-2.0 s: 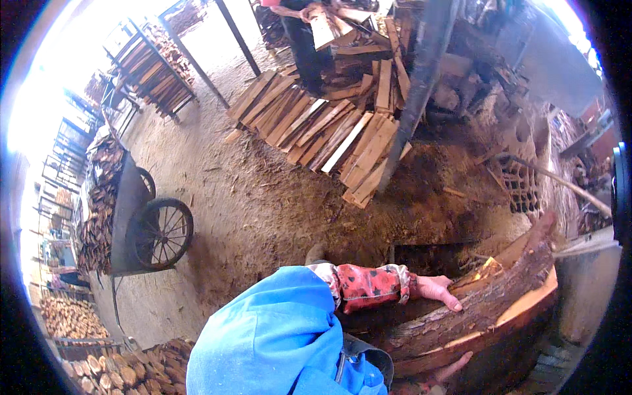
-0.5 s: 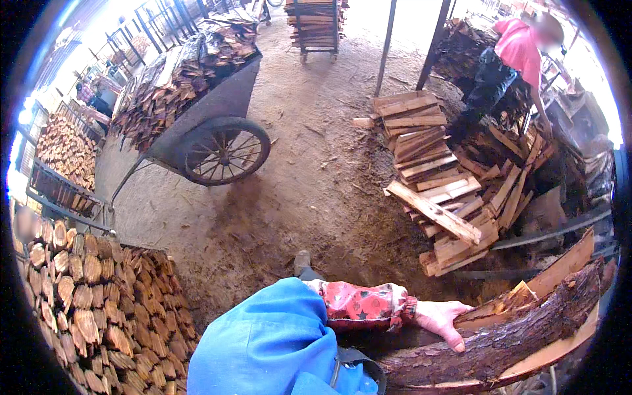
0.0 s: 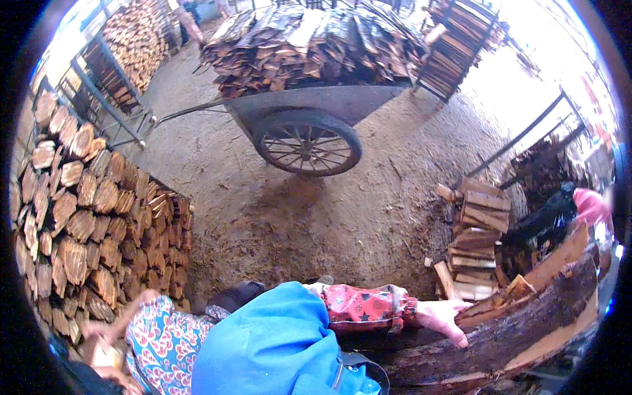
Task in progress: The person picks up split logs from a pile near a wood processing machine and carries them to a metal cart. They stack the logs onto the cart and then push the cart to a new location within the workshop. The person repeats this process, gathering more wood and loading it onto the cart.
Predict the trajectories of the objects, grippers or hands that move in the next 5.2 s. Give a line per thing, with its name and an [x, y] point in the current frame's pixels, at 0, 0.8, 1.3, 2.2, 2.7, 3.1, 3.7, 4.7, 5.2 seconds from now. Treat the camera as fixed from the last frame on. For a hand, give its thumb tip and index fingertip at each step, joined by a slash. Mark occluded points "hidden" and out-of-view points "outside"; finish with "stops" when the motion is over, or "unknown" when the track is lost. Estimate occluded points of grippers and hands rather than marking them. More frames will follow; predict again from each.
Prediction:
bundle of bark-covered wood slabs: [513, 321] [463, 137] [389, 79] [261, 40] [249, 40] [240, 42] [236, 42] [228, 42] [228, 42]
left hand: [458, 348]/[479, 316] [423, 144]/[420, 131] [332, 70]/[335, 65] [218, 2]/[212, 10] [222, 23]/[217, 27] [180, 56]/[181, 59] [188, 50]/[191, 50] [252, 152]/[248, 159] [295, 164]/[295, 167]
right hand: [482, 341]/[487, 330] [485, 189]/[485, 183] [414, 102]/[421, 105] outside/[255, 7] [243, 21]/[253, 29] [245, 32]/[250, 33] [217, 37]/[229, 31] [321, 173]/[325, 180] [320, 243]/[317, 247]

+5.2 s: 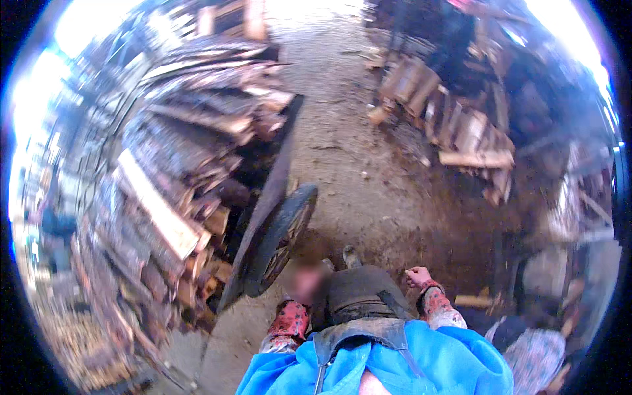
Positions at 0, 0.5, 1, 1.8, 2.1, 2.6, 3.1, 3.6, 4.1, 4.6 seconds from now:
left hand: [315, 269]/[315, 267] [346, 263]/[341, 266] [400, 231]/[395, 235] [444, 194]/[440, 195] [475, 210]/[471, 211] [489, 227]/[484, 227] [513, 236]/[510, 237] [547, 242]/[543, 242] [554, 252]/[551, 252] [563, 267]/[561, 268]
right hand: [406, 271]/[407, 275] [416, 305]/[414, 308] [446, 291]/[442, 294] [448, 284]/[443, 287] [444, 280]/[436, 282] [475, 284]/[470, 286] [502, 289]/[498, 290] [531, 297]/[528, 299] [551, 297]/[551, 303] [567, 303]/[569, 308]

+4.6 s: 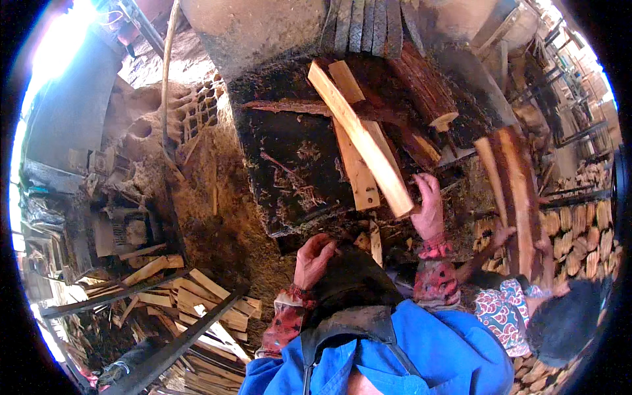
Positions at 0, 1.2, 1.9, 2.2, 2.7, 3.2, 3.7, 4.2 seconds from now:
bunch of light wood planks and strips: [361, 138] [363, 155] [336, 179] [334, 183] [335, 174] [333, 151] [318, 161] [319, 157]
left hand: [332, 245]/[330, 238] [361, 206]/[351, 199] [331, 232]/[322, 224] [334, 234]/[329, 224] [335, 205]/[334, 201] [328, 181]/[324, 185] [328, 181]/[318, 178] [329, 181]/[318, 177]
right hand: [407, 194]/[416, 176] [398, 137]/[407, 119] [370, 190]/[374, 170] [379, 220]/[386, 204] [353, 260]/[378, 231] [354, 218]/[372, 194] [374, 201]/[379, 188] [362, 143]/[370, 126]

